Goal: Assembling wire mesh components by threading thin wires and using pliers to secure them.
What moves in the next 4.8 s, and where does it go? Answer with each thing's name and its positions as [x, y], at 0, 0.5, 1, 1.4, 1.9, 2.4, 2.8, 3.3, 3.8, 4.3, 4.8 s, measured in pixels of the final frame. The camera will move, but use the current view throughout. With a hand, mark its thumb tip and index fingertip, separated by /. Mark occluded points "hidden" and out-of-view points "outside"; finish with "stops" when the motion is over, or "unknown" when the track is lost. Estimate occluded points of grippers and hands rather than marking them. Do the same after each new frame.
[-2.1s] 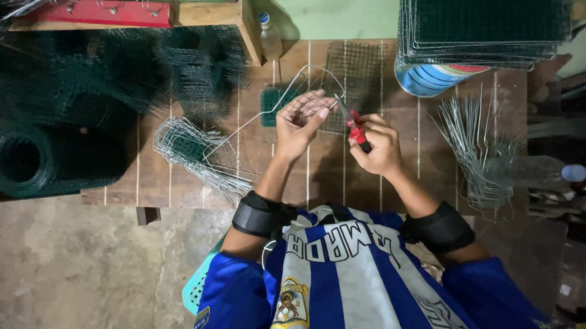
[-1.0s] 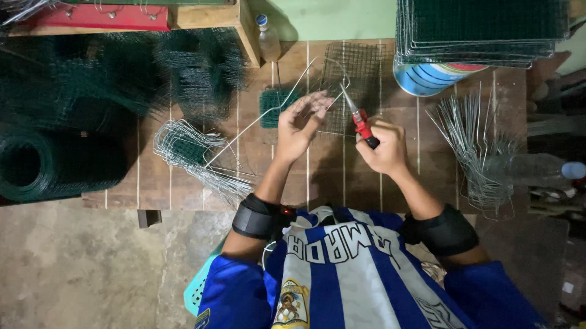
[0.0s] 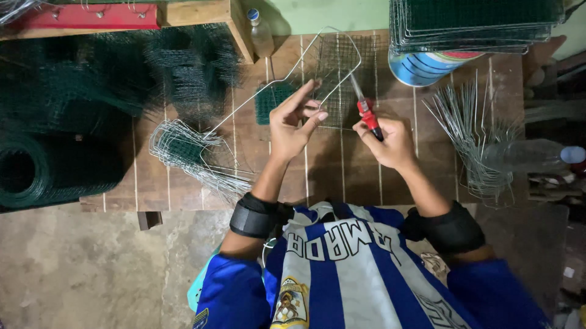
red-handled needle-nose pliers: [363, 106] [349, 133] [353, 137] [358, 138] [362, 129] [365, 132] [363, 131] [363, 133] stops
bent wire frame with attached mesh: [325, 66] [331, 64] [335, 66] [346, 81] [354, 61] [359, 69] [356, 73] [364, 84] [360, 76] [363, 75] [367, 81]
left hand: [324, 116]/[313, 80] [328, 115]/[314, 77] [330, 118]/[319, 81] [328, 122]/[334, 96] [340, 125]/[330, 74] [341, 132]/[337, 81] [336, 134]/[334, 84] [338, 142]/[343, 92] [344, 132]/[341, 89] [346, 132]/[342, 87] [345, 134]/[345, 95]
right hand: [362, 130]/[360, 128] [354, 155]/[351, 153] [359, 155]/[355, 158] [367, 157]/[367, 165] [363, 144]/[361, 138] [362, 145]/[365, 137] [360, 141]/[361, 133] [360, 133]/[363, 130] [358, 142]/[361, 137] [359, 143]/[362, 136] [360, 145]/[357, 138]

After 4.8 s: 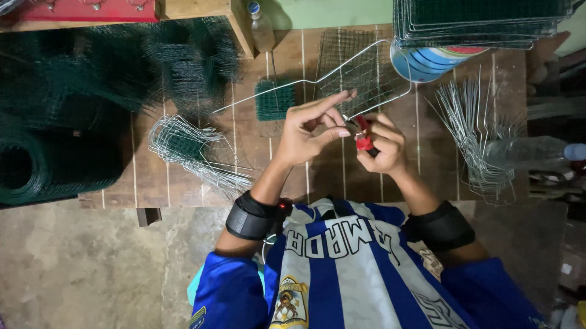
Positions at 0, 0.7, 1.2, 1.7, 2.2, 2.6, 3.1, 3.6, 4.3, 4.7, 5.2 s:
red-handled needle-nose pliers: [361, 133] [360, 135] [360, 134] [387, 103] [411, 78] [406, 83] [376, 98] [403, 81] [338, 127] [328, 120] [328, 116]
bent wire frame with attached mesh: [368, 79] [369, 80] [365, 80] [348, 75] [354, 104] [358, 109] [367, 134] [358, 109] [268, 78] [257, 81] [262, 81]
left hand: [345, 132]/[346, 93] [344, 131]/[345, 93] [344, 128]/[349, 96] [330, 115]/[329, 83] [320, 129]/[344, 104] [321, 134]/[337, 97] [338, 132]/[345, 117] [327, 128]/[337, 115] [286, 90]/[270, 96] [277, 94]/[266, 105] [287, 99]/[273, 107]
right hand: [360, 143]/[358, 136] [357, 147]/[362, 143] [360, 151]/[363, 148] [374, 121]/[368, 116] [404, 96]/[386, 94] [388, 99]/[385, 98] [373, 119]/[376, 109] [390, 98]/[389, 92] [338, 143]/[343, 141] [329, 136]/[333, 138] [329, 130]/[330, 132]

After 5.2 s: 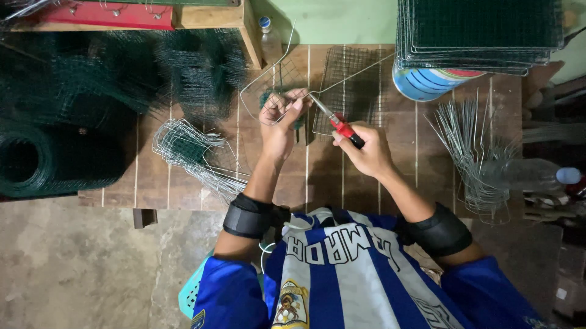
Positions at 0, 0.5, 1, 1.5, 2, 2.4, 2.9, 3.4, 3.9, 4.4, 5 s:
red-handled needle-nose pliers: [337, 122] [341, 121] [343, 122] [347, 123] [352, 123] [353, 125] [356, 127] [360, 129] [361, 131] [362, 132] [363, 135]
bent wire frame with attached mesh: [275, 86] [275, 85] [280, 87] [292, 95] [294, 98] [307, 100] [291, 96] [297, 104] [300, 107] [303, 107] [296, 105]
left hand: [298, 104]/[284, 112] [299, 104]/[285, 110] [304, 106]/[289, 112] [308, 108]/[303, 102] [306, 113]/[302, 91] [305, 115]/[305, 96] [303, 117]/[304, 88] [302, 126]/[312, 98] [306, 128]/[317, 102] [307, 129]/[319, 102] [307, 128]/[313, 100]
right hand: [337, 137]/[338, 138] [341, 137]/[343, 138] [342, 135]/[350, 135] [346, 136]/[347, 135] [350, 135]/[348, 131] [351, 138]/[351, 134] [354, 140]/[353, 131] [354, 140]/[358, 135] [358, 142]/[364, 135] [358, 140]/[365, 136] [359, 144]/[366, 141]

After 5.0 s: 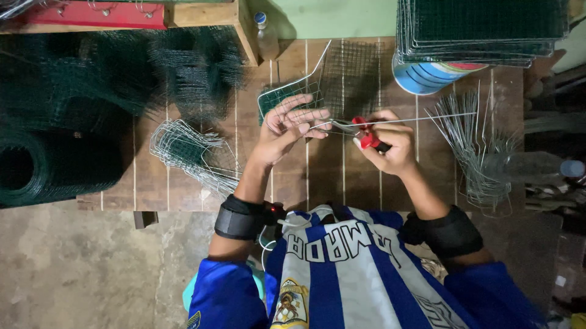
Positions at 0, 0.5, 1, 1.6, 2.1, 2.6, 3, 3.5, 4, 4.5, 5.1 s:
red-handled needle-nose pliers: [362, 132] [362, 134] [360, 132] [357, 129] [368, 129] [371, 133] [368, 128] [376, 124] [376, 123] [375, 108] [375, 81]
bent wire frame with attached mesh: [293, 102] [297, 106] [299, 104] [294, 96] [306, 105] [312, 109] [307, 97] [315, 96] [317, 95] [303, 84] [330, 92]
left hand: [304, 126]/[310, 96] [306, 126]/[311, 99] [310, 121]/[313, 96] [307, 116]/[308, 87] [310, 125]/[322, 99] [314, 129]/[329, 106] [317, 119]/[321, 92] [312, 118]/[291, 79] [316, 120]/[311, 86] [315, 110]/[296, 80] [319, 114]/[317, 81]
right hand: [358, 141]/[364, 138] [360, 146]/[365, 145] [358, 146]/[361, 148] [357, 148]/[349, 145] [363, 134]/[371, 129] [367, 137]/[379, 137] [359, 134]/[372, 135] [369, 128]/[382, 130] [367, 127]/[378, 127] [361, 131]/[361, 124] [348, 109]/[368, 113]

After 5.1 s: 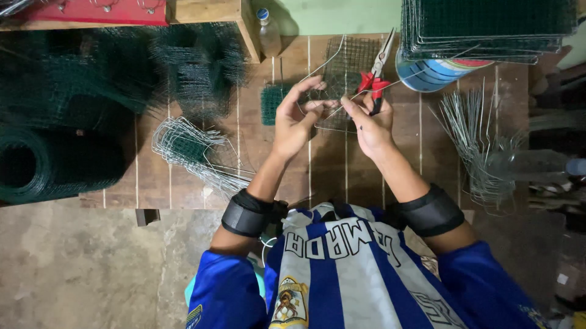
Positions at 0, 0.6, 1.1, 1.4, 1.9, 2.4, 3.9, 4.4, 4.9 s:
red-handled needle-nose pliers: [375, 79] [376, 84] [381, 84] [363, 97] [342, 122] [339, 121] [337, 122] [336, 123] [337, 127]
bent wire frame with attached mesh: [330, 90] [331, 89] [334, 88] [308, 79] [292, 75] [290, 75] [290, 73] [290, 74] [307, 87]
left hand: [318, 112]/[317, 79] [333, 120]/[325, 85] [338, 115]/[331, 91] [318, 101]/[303, 70] [308, 95]/[287, 70] [306, 96]/[285, 75] [306, 97]/[284, 75] [305, 98]/[284, 77] [302, 108]/[307, 99]
right hand: [348, 107]/[368, 111] [350, 117]/[369, 118] [348, 109]/[369, 114] [362, 110]/[353, 108] [339, 146]/[339, 139] [331, 141]/[340, 137] [337, 139]/[337, 136] [336, 137]/[334, 134] [337, 138]/[338, 148]

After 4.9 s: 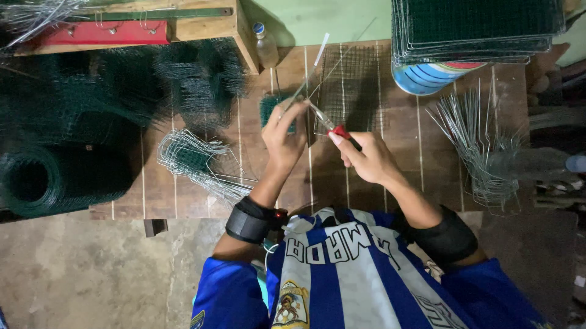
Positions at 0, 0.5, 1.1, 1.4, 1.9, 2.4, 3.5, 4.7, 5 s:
red-handled needle-nose pliers: [334, 129] [340, 123] [352, 120] [351, 122] [353, 131] [353, 135] [356, 137] [356, 127] [358, 121]
bent wire frame with attached mesh: [303, 91] [286, 80] [302, 87] [316, 96] [330, 113] [321, 105] [334, 99] [324, 95] [313, 90]
left hand: [299, 111]/[303, 102] [302, 107]/[276, 81] [309, 116]/[289, 82] [316, 123]/[302, 88] [326, 142]/[322, 99] [326, 131]/[311, 99] [339, 113]/[330, 98] [323, 110]/[317, 93] [319, 110]/[304, 85]
right hand: [335, 140]/[336, 149] [335, 140]/[340, 132] [343, 137]/[352, 125] [342, 138]/[355, 127] [347, 138]/[347, 127] [339, 146]/[348, 136] [347, 148]/[353, 145] [353, 139]/[359, 137] [357, 133]/[356, 125]

